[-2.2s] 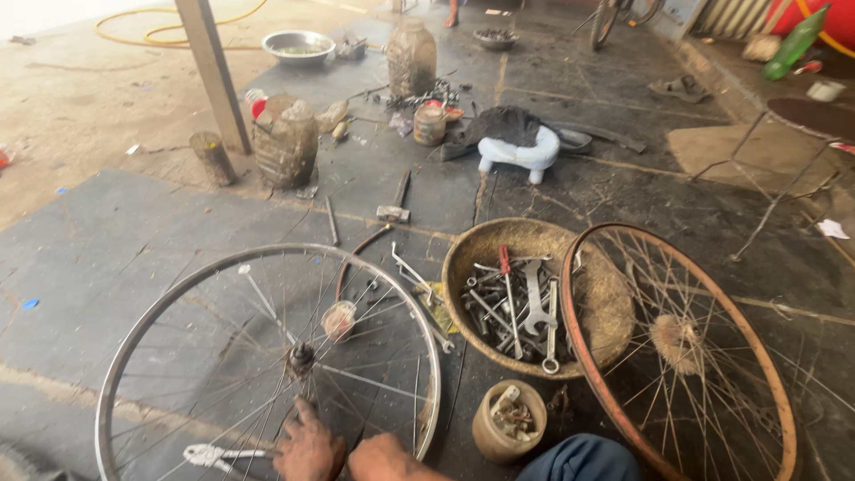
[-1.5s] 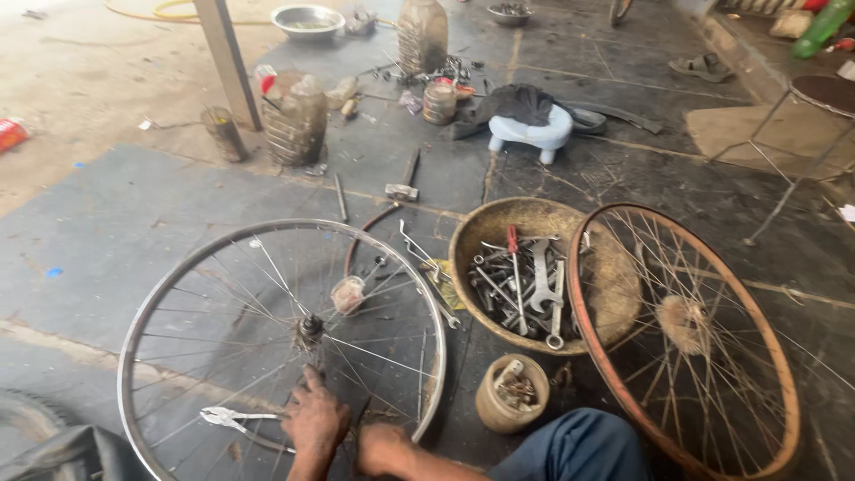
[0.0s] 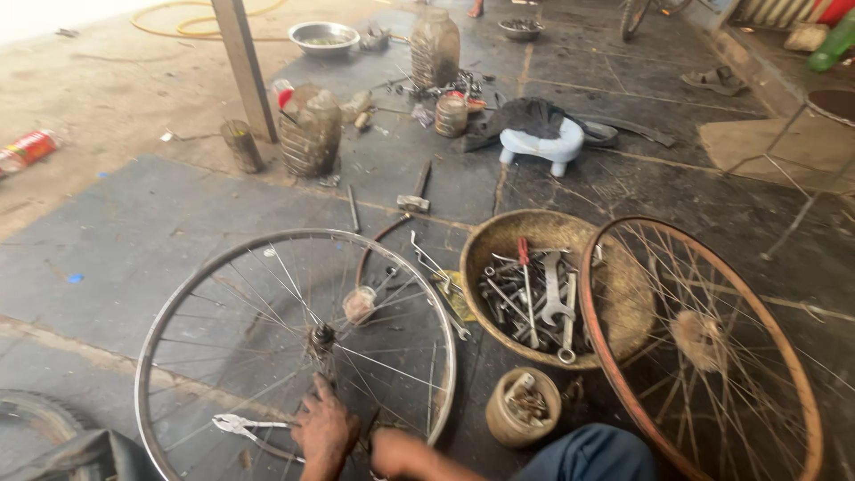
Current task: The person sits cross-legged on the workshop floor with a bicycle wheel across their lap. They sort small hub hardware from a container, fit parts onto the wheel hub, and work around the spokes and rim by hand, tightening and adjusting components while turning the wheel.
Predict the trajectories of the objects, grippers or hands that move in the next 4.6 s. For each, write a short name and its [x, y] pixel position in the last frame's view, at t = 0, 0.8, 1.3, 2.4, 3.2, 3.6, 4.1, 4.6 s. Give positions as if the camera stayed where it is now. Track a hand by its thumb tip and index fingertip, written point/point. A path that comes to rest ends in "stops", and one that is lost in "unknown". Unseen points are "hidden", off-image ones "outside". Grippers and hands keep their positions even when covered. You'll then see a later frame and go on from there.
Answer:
silver spoked bicycle wheel: [297, 362] [294, 360] [293, 357] [333, 351] stops
left hand: [353, 419]/[312, 375] [353, 419]/[312, 376] [358, 420]/[310, 372] [366, 412]/[329, 370] [364, 406]/[330, 364] [374, 412]/[337, 371] [386, 416]/[334, 368] [397, 433]/[392, 432]
right hand: [385, 468]/[387, 465] [386, 465]/[388, 460] [371, 466]/[374, 467] [410, 441]/[409, 437] [396, 456]/[393, 455] [410, 460]/[407, 458] [412, 456]/[416, 452] [407, 455]/[397, 421]

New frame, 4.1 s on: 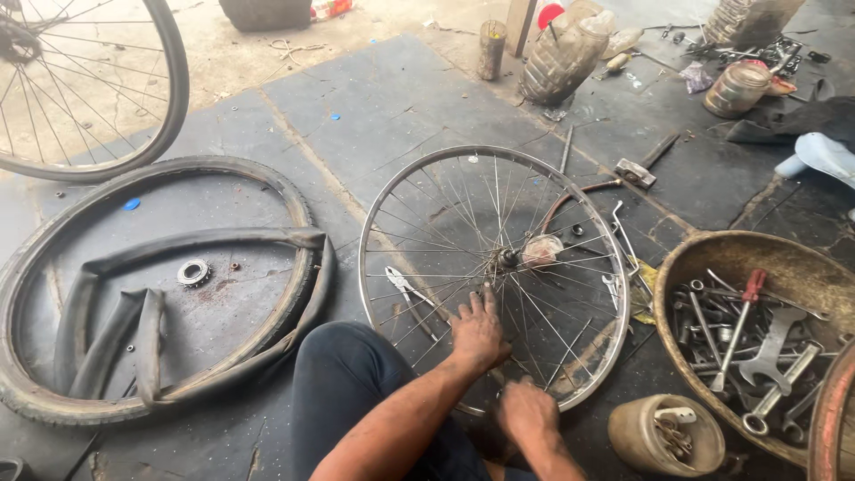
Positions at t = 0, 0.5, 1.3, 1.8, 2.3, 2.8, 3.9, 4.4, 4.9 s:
silver spoked bicycle wheel: [494, 277] [492, 273] [482, 260] [479, 261] [479, 260] [479, 259] [477, 263] [470, 271] [459, 270]
left hand: [505, 351]/[482, 285] [508, 371]/[502, 367] [506, 386]/[502, 367] [501, 382]/[495, 367] [499, 382]/[493, 364] [500, 377]/[492, 367] [495, 385]/[489, 368] [492, 373]/[491, 356] [485, 384]/[493, 369]
right hand: [507, 398]/[511, 397] [505, 393]/[509, 362] [506, 397]/[508, 367] [497, 404]/[512, 373] [492, 409]/[507, 380] [491, 408]/[509, 377] [486, 408]/[507, 375] [483, 405]/[498, 383] [480, 381]/[482, 364]

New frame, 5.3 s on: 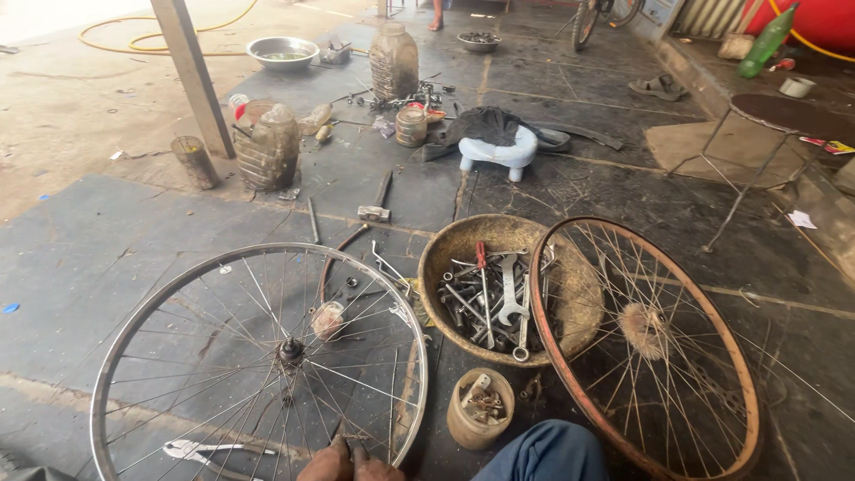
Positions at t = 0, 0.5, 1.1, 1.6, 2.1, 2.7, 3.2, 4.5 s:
silver spoked bicycle wheel: [262, 379] [259, 382] [279, 369] [279, 366] [278, 370] [283, 375] stops
small round metal spoke key: hidden hidden hidden outside outside outside [349, 463] outside
left hand: [359, 445]/[344, 422] [359, 453]/[359, 428] [355, 463]/[350, 430] [354, 478]/[356, 442] [364, 473]/[357, 438] [359, 466]/[358, 448] [319, 420]/[312, 418] [294, 414]/[267, 378]
right hand: [354, 465]/[350, 451] [357, 476]/[352, 471] outside/[361, 428] outside/[345, 454] [376, 479]/[363, 447] [366, 474]/[361, 453] [372, 455]/[358, 448] [348, 479]/[344, 476]

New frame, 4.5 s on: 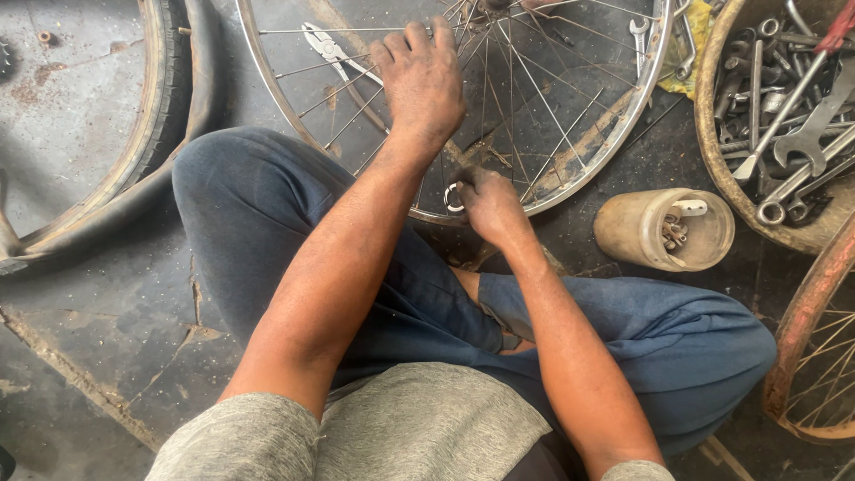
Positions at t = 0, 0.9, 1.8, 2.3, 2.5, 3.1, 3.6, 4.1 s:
silver spoked bicycle wheel: [454, 33] [451, 37] outside outside [446, 3] outside outside [459, 11]
small round metal spoke key: [456, 198] [475, 256] [498, 245] [494, 210] stops
left hand: [439, 82]/[431, 15] [461, 104]/[429, 18] [433, 49]/[405, 7] [393, 7]/outside [394, 10]/outside [441, 54]/[431, 49] [496, 156]/[497, 136] [520, 164]/[518, 144]
right hand: [463, 186]/[457, 178] [464, 230]/[464, 235] [493, 213]/[488, 217] [489, 198]/[486, 199] [479, 202]/[485, 205] [535, 165]/[547, 157] [559, 189]/[548, 191] [541, 198]/[539, 195]

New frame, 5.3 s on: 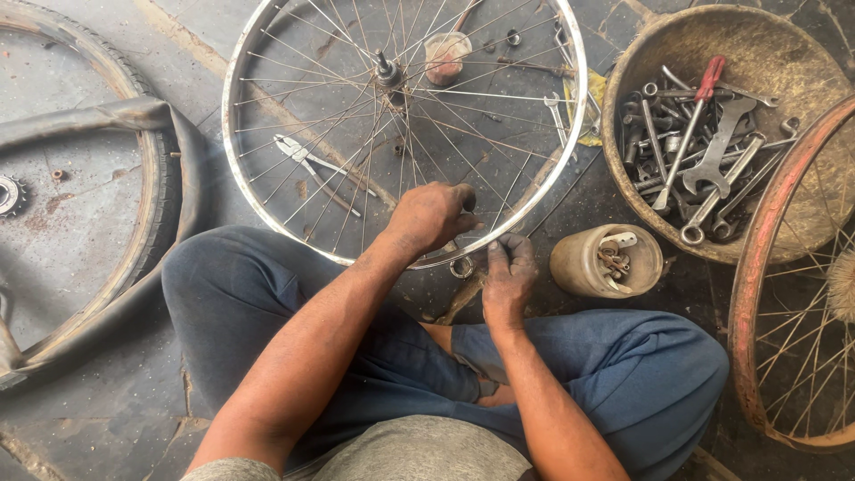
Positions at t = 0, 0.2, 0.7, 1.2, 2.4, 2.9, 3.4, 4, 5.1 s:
left hand: [477, 225]/[464, 208] [477, 225]/[464, 207] [477, 225]/[462, 207] [475, 224]/[463, 208] [477, 225]/[465, 202] [476, 223]/[465, 200] [476, 222]/[464, 199] [474, 227]/[467, 196] [435, 178]/[394, 145]
right hand: [494, 245]/[492, 243] [491, 244]/[494, 241] [496, 244]/[488, 249] [494, 245]/[491, 246] [496, 243]/[493, 246] [496, 243]/[492, 242] [487, 247]/[488, 248] [490, 244]/[489, 241] [445, 280]/[461, 265]

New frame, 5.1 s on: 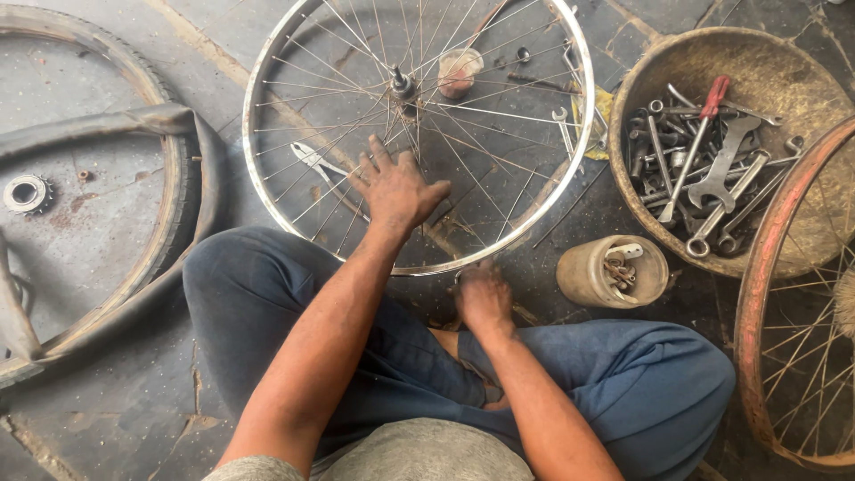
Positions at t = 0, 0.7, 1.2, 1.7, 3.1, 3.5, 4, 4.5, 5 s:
small round metal spoke key: [461, 278] [545, 245] [471, 264] [433, 263] hidden [443, 263] [434, 265] [426, 254] [432, 264]
left hand: [445, 187]/[406, 155] [413, 187]/[405, 172] stops
right hand: [452, 289]/[468, 274] [528, 241]/[542, 234] [469, 259]/[466, 247] [427, 260]/[427, 254] [442, 265]/[440, 266] [445, 260]/[444, 249] [448, 259]/[441, 249] [422, 267]/[432, 258] [438, 255]/[432, 247]

